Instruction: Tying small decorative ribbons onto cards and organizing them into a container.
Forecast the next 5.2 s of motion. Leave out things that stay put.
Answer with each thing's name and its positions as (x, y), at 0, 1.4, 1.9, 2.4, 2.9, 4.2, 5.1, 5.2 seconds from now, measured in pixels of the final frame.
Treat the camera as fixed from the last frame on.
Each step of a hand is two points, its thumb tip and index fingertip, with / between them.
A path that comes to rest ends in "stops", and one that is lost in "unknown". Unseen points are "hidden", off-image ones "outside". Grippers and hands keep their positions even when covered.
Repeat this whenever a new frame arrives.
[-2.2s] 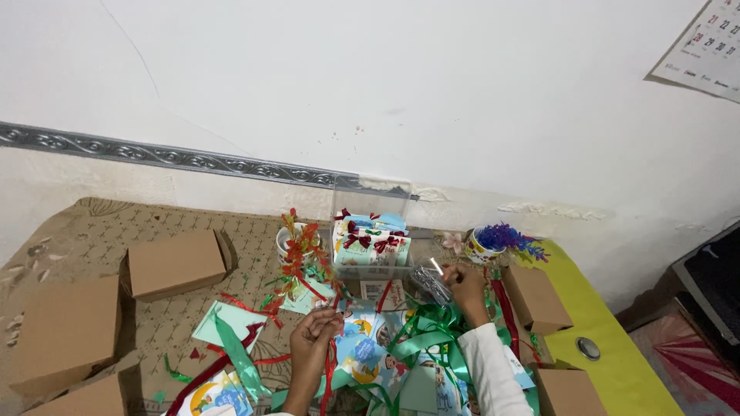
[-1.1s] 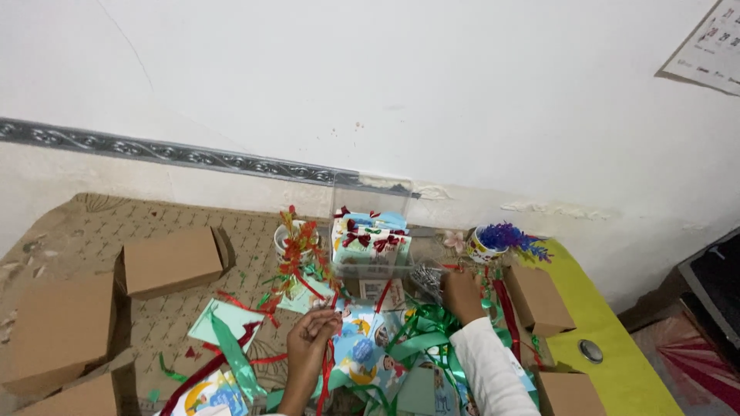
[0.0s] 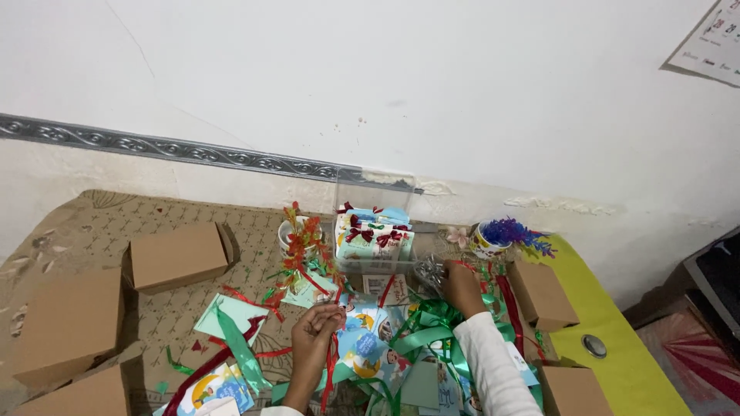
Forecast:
silver twist tie: hidden hidden hidden (452, 253) (365, 303) (375, 319) stops
left hand: (336, 319)/(338, 308) (336, 320)/(338, 308) (335, 319)/(338, 307) (336, 319)/(339, 309) (340, 315)/(340, 306) (306, 310)/(303, 300) (283, 323)/(264, 303) (283, 324)/(266, 303)
right hand: (444, 281)/(444, 273) (452, 278)/(443, 279) (437, 268)/(443, 270) (454, 254)/(451, 257) (367, 313)/(361, 305) (363, 316)/(361, 311) stops

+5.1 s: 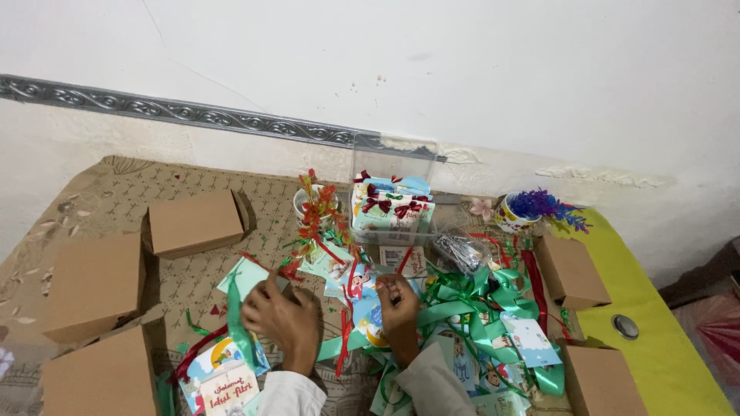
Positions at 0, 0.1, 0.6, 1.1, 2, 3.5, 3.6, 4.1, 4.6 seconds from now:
thin red ribbon: (345, 335) (345, 335) (345, 335) (345, 335) (337, 316) (326, 302) (329, 302) (343, 306) (355, 293)
silver twist tie: (390, 291) (389, 291) (389, 290) (389, 291) (373, 296) (345, 306) (345, 305) (351, 302) (371, 290)
left hand: (296, 293)/(277, 273) (297, 294)/(279, 273) (300, 292)/(300, 288) (333, 286)/(332, 286) (316, 282)/(313, 273) (318, 282)/(312, 270) (326, 284)/(319, 270) (333, 287)/(330, 267) (338, 291)/(340, 274)
right hand: (377, 287)/(377, 284) (377, 287)/(377, 284) (377, 287)/(376, 284) (378, 286)/(378, 285) (364, 296)/(361, 292) (335, 313)/(340, 293) (335, 315)/(343, 301) (343, 312)/(353, 299) (371, 293)/(371, 292)

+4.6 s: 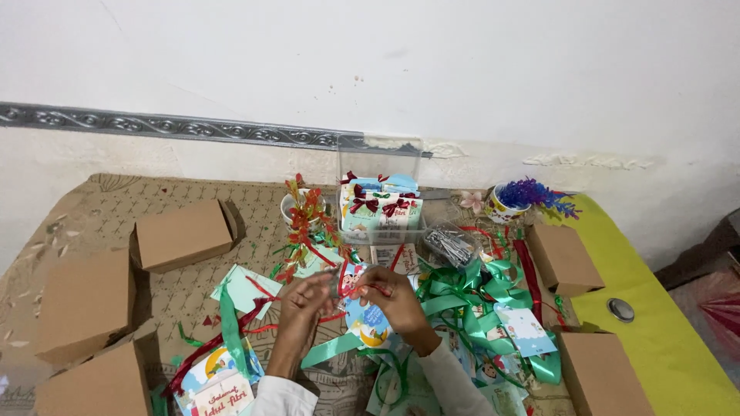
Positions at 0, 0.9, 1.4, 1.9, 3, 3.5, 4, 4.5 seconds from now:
left hand: (328, 292)/(330, 275) (333, 297)/(341, 294) (314, 291)/(319, 291) (326, 296)/(332, 292) (335, 297)/(335, 294) (341, 300)/(341, 291) stops
right hand: (359, 291)/(359, 291) (361, 304)/(358, 307) (356, 308)/(355, 305) (358, 298)/(359, 298) (351, 300)/(347, 294) stops

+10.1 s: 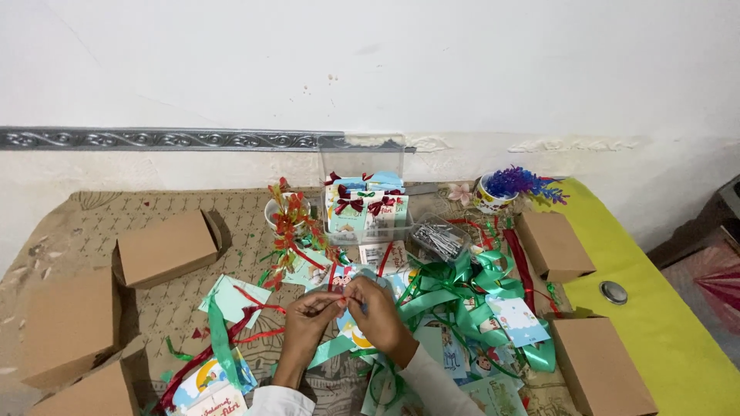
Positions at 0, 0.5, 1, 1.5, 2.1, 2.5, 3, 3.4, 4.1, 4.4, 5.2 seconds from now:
right hand: (350, 301)/(347, 296) (355, 302)/(343, 300) (350, 302)/(342, 299) (351, 307)/(348, 304) (351, 309)/(348, 305) (353, 301)/(351, 301) (345, 303)/(347, 299) (348, 303)/(346, 298) (358, 292)/(356, 289) (370, 283)/(370, 277) (359, 294)/(361, 294)

